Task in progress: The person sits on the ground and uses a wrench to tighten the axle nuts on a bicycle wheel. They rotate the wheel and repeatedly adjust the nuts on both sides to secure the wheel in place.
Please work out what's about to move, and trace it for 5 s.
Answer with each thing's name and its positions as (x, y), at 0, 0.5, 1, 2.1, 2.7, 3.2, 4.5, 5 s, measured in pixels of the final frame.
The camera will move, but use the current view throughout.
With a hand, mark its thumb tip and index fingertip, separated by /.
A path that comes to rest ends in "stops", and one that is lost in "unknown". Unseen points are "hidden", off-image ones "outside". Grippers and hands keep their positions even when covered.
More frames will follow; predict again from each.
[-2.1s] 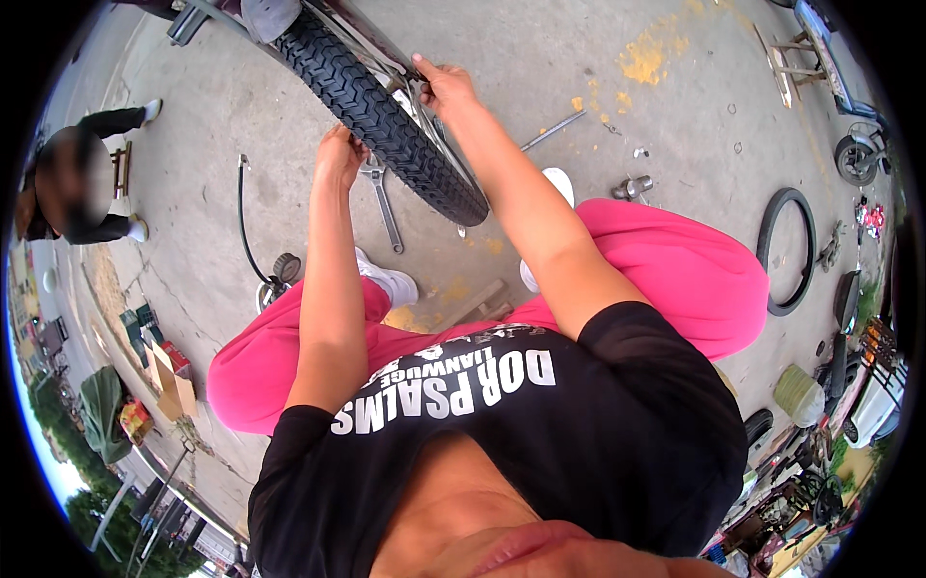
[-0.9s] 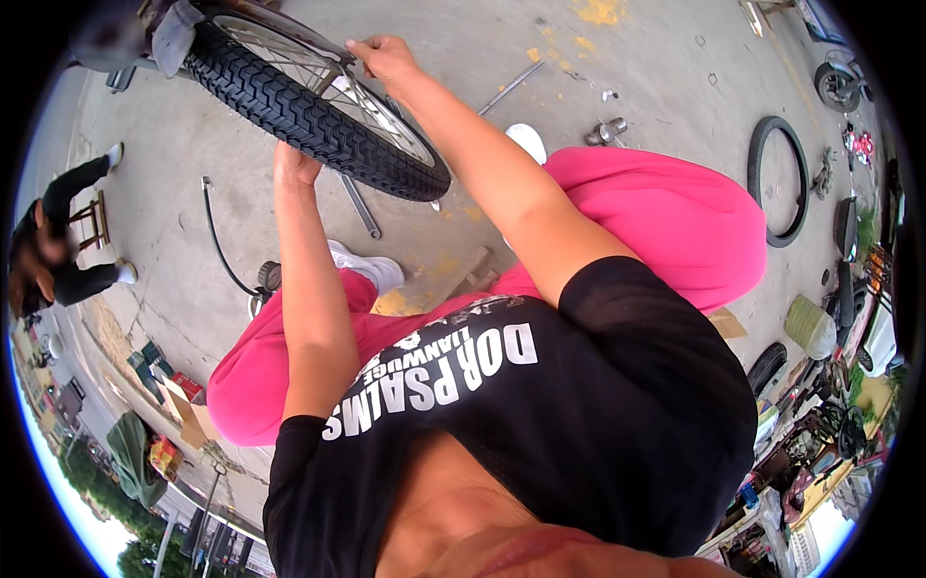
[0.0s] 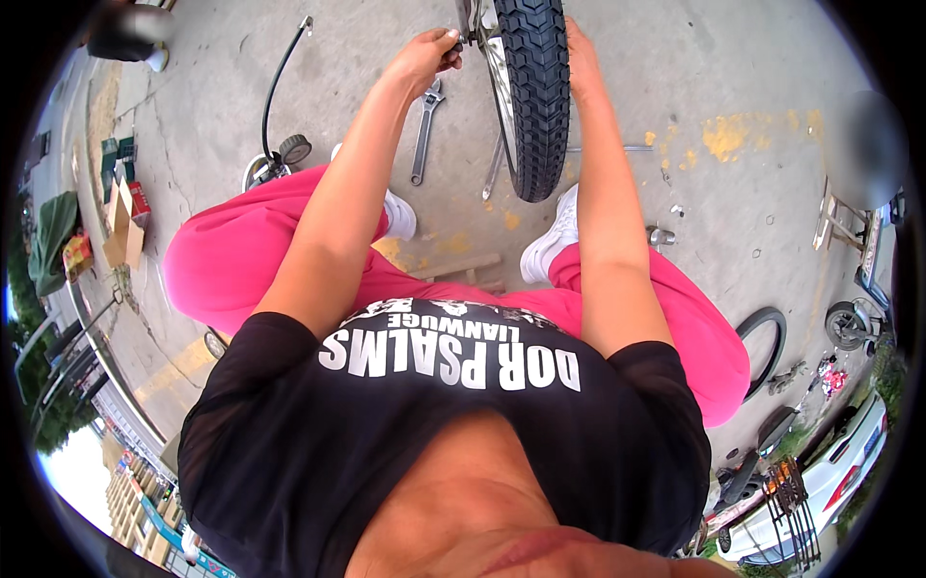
adjustable metal wrench: (425, 133) (425, 133) (425, 133) (434, 114) (441, 105) (431, 119) (597, 113) (568, 79)
spoked bicycle wheel with black tire: (527, 79) (519, 69) (499, 69) (548, 49) (515, 47) (517, 39) (524, 42) (503, 35)
left hand: (456, 31)/(459, 46) (451, 27)/(457, 52) (452, 31)/(459, 50) (446, 113)/(445, 115) (458, 106)/(455, 108) (452, 115)/(451, 107) (581, 87)/(496, 12) (549, 97)/(499, 38)
right hand: (549, 28)/(546, 25) (549, 25)/(545, 32) (545, 20)/(544, 43) (581, 73)/(562, 75) (489, 46)/(554, 9) (416, 106)/(441, 76) (583, 52)/(587, 63) (554, 59)/(561, 62)

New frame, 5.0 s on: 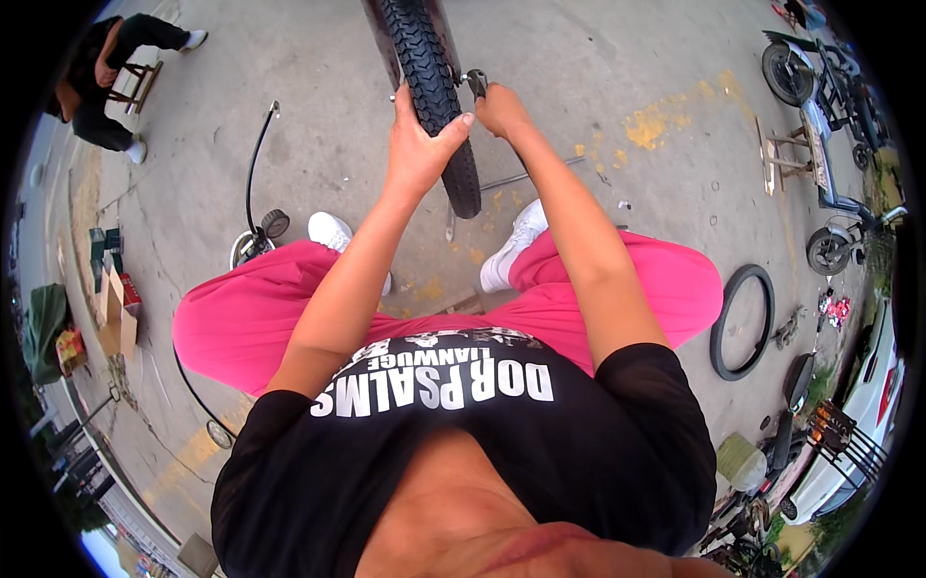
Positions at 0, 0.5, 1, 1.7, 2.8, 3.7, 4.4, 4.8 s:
adjustable metal wrench: (492, 113) (482, 113) (478, 109) (475, 111) (483, 105) (488, 124) (471, 18) (462, 42)
left hand: (470, 117)/(427, 86) (466, 120)/(425, 88) (468, 120)/(425, 87) (455, 124)/(410, 90) (464, 125)/(417, 91) (469, 122)/(423, 91) (476, 125)/(427, 92) (475, 147)/(429, 106)
right hand: (478, 101)/(485, 103) (473, 111)/(482, 110) (471, 111)/(480, 106) (464, 111)/(471, 110) (464, 100)/(477, 100) (473, 110)/(484, 107) outside outside

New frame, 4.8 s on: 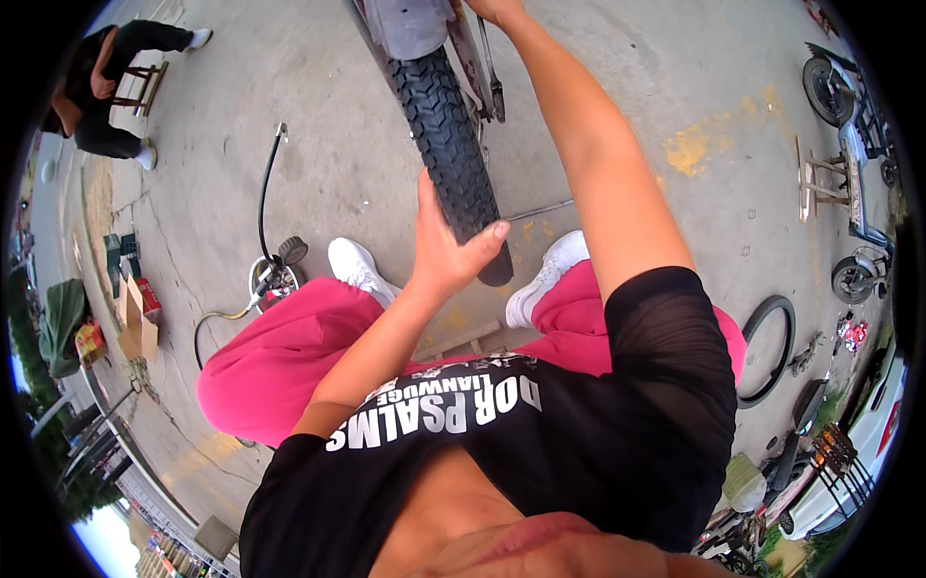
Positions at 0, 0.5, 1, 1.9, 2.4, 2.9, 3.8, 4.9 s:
adjustable metal wrench: (488, 58) (500, 117) (528, 158) (539, 127) (536, 134) (510, 74) (488, 60) hidden
spoked bicycle wheel with black tire: (451, 144) (444, 152) (458, 134) (466, 143) (457, 141) (457, 147) (455, 144) (455, 116)
left hand: (505, 226)/(451, 163) (501, 235)/(446, 166) (510, 202)/(453, 147) (521, 202)/(468, 149) (511, 191)/(465, 148) (514, 200)/(466, 153) (523, 220)/(465, 166) (531, 213)/(469, 150)
right hand: outside (493, 102)/(502, 129) (536, 175)/(534, 194) (565, 138)/(553, 131) (544, 85)/(553, 90) outside outside outside

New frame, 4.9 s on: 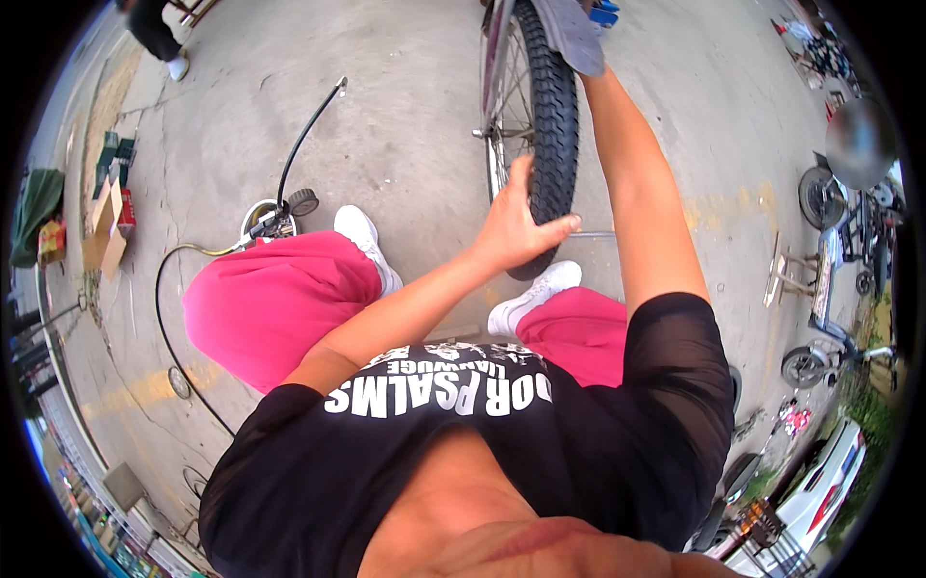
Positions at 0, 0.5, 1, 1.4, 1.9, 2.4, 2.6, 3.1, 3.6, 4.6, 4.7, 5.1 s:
adjustable metal wrench: hidden (710, 147) (518, 197) (484, 201) (503, 177) (498, 176) (491, 185) (487, 198) (474, 154) (460, 92) (459, 90) (445, 85)
spoked bicycle wheel with black tire: (532, 127) (531, 132) (532, 140) (532, 140) (532, 140) (532, 140) (532, 140) (532, 140) (534, 153) (529, 143) (524, 143) (515, 133)
left hand: (576, 222)/(537, 158) (543, 174)/(509, 132) (443, 129)/(478, 138) (457, 144)/(471, 150) (490, 132)/(502, 142) (487, 131)/(507, 148) (486, 143)/(504, 159) (494, 183)/(496, 182) (483, 165)/(475, 159) (449, 75)/(447, 67) (445, 69)/(443, 63) (422, 82)/(432, 71)
right hand: (551, 10)/(559, 24) (801, 69)/(766, 68) (550, 271)/(529, 239) (473, 245)/(477, 225) (495, 212)/(501, 193) (489, 215)/(496, 189) (485, 240)/(495, 215) (464, 249)/(475, 242) (524, 206)/(583, 160) (515, 206)/(570, 161) (513, 204)/(569, 159) (512, 192)/(566, 150)

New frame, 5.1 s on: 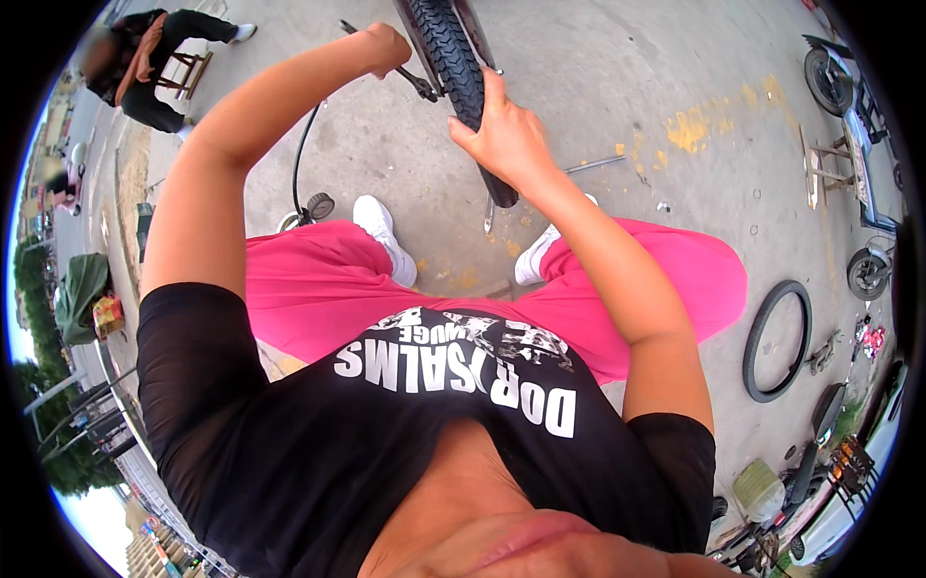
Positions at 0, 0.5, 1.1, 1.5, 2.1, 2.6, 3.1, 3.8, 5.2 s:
adjustable metal wrench: (398, 68) (394, 85) (415, 102) (449, 145) (456, 141) (457, 132) (452, 117) (439, 136) (399, 78)
spoked bicycle wheel with black tire: (457, 79) (460, 77) (472, 85) (478, 95) (478, 88) (482, 81) (481, 75) (479, 85) (476, 95)
left hand: (377, 72)/(383, 61) (399, 85)/(390, 91) (431, 102)/(428, 106) (469, 163)/(474, 168) (471, 160)/(471, 164) (465, 136)/(463, 141) (458, 117)/(455, 112) (464, 159)/(462, 169) (404, 71)/(399, 94)
right hand: (456, 121)/(491, 70) (457, 116)/(493, 68) (459, 117)/(496, 68) (463, 120)/(496, 71) (467, 132)/(496, 74) (475, 138)/(504, 77) (480, 139)/(511, 79) (477, 125)/(506, 70) (468, 118)/(499, 66)

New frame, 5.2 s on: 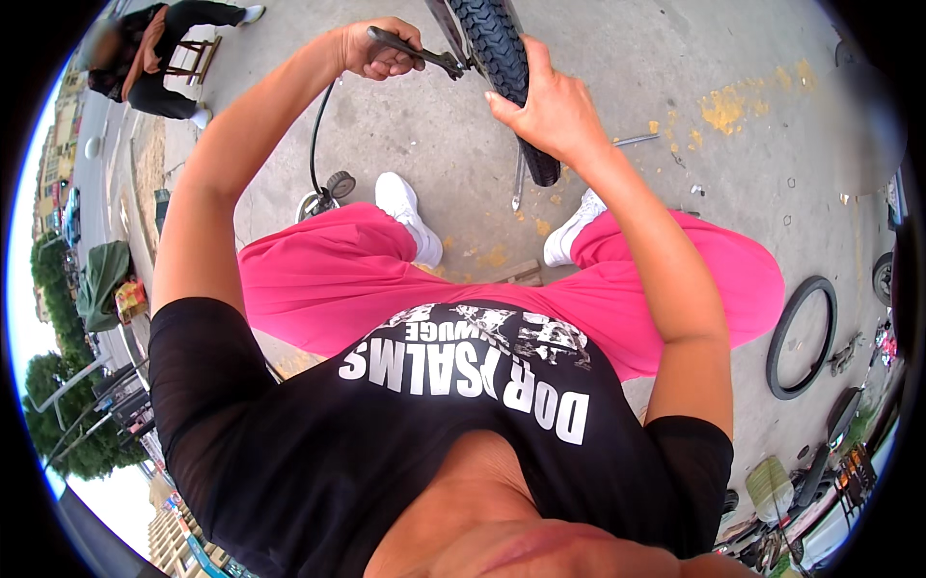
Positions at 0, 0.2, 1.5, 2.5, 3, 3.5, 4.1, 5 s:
adjustable metal wrench: (417, 52) (428, 58) (486, 107) (496, 110) (485, 154) (445, 153) (446, 181) (477, 128)
spoked bicycle wheel with black tire: (502, 69) (502, 66) (490, 46) (472, 46) (482, 51) (485, 66) (478, 61) (500, 67)
left hand: (421, 45)/(417, 69) (430, 55)/(426, 74) (509, 140)/(503, 133) (506, 128)/(507, 129) (499, 158)/(502, 160) (457, 164)/(455, 168) (455, 182)/(461, 190) (496, 141)/(496, 149)
right hand: (494, 96)/(526, 39) (493, 96)/(526, 39) (507, 105)/(534, 42) (518, 97)/(547, 42) (520, 93)/(551, 40) (440, 54)/(478, 18) (422, 51)/outside (503, 22)/outside

